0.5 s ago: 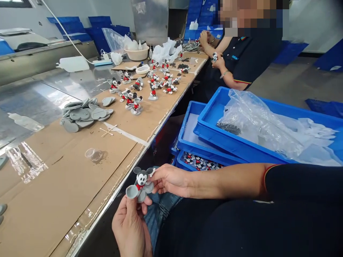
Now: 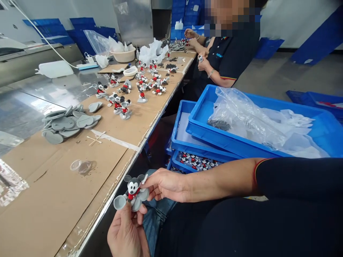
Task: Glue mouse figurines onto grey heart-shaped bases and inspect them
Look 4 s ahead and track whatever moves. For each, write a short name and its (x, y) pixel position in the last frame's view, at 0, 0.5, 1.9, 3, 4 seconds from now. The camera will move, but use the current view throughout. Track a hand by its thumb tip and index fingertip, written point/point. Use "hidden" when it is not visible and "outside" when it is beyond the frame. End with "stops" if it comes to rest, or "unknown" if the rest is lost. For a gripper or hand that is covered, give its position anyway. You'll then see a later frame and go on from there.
mouse figurine on grey heart-shaped base: (134, 194) (135, 202) (147, 232) (151, 234) (150, 234)
left hand: (135, 195)/(132, 195) (129, 198)/(132, 199) (126, 222)/(125, 213) (130, 231)/(131, 217) (130, 231)/(129, 215)
right hand: (139, 188)/(141, 191) (137, 189)/(141, 189) (145, 227)/(137, 210) (149, 230)/(141, 210) (149, 231)/(141, 210)

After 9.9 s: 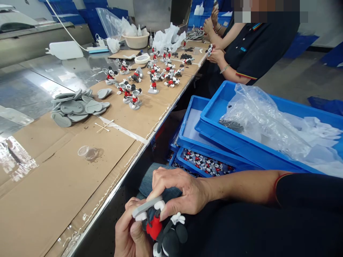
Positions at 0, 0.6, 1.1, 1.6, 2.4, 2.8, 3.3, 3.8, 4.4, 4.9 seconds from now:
mouse figurine on grey heart-shaped base: (159, 228) (160, 228) (159, 225) (158, 222) (159, 222) (160, 221) (160, 220) (159, 213) (157, 207) (154, 209)
left hand: (136, 218)/(137, 204) (136, 217)/(141, 206) (136, 213)/(136, 202) (137, 211)/(136, 202) (137, 212)/(138, 202) (138, 211)/(138, 201) (140, 208)/(140, 200) (139, 202)/(141, 195) (139, 200)/(140, 193) (134, 203)/(142, 194)
right hand: (162, 226)/(150, 205) (160, 224)/(151, 205) (161, 220)/(151, 202) (160, 218)/(152, 201) (159, 217)/(153, 201) (160, 215)/(155, 200) (160, 213)/(156, 200) (156, 200)/(157, 192) (155, 193)/(155, 189) (152, 193)/(153, 192)

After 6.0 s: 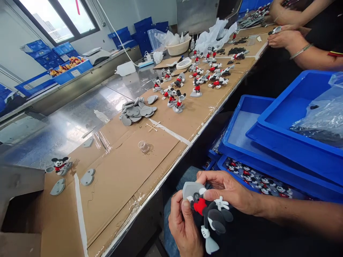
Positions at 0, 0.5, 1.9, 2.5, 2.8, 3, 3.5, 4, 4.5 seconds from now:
mouse figurine on grey heart-shaped base: (205, 209) (205, 209) (203, 209) (199, 202) (195, 180) (193, 179) (183, 178) (179, 173) (108, 181)
left hand: (184, 198)/(189, 192) (184, 197)/(188, 191) (188, 195)/(186, 192) (186, 191)/(184, 188) (183, 194)/(175, 183) (200, 192)/(178, 177) (187, 187)/(183, 181) (180, 182)/(169, 177) (111, 191)/(108, 182)
right hand: (203, 194)/(202, 194) (203, 193)/(202, 194) (203, 196)/(201, 191) (202, 191)/(199, 188) (199, 176)/(196, 182) (198, 174)/(193, 179) (203, 167)/(199, 191) (202, 152)/(188, 157) (121, 183)/(121, 174)

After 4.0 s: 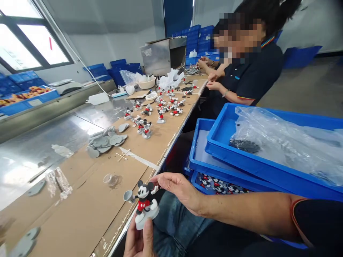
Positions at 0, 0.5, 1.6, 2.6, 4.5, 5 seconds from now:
mouse figurine on grey heart-shaped base: (144, 204) (56, 241) outside outside hidden hidden
left hand: (147, 214)/(138, 211) (59, 255)/(57, 241) unknown
right hand: (158, 179)/(150, 184) (76, 238)/(78, 223) outside/(41, 245) (48, 250)/(51, 252) unknown

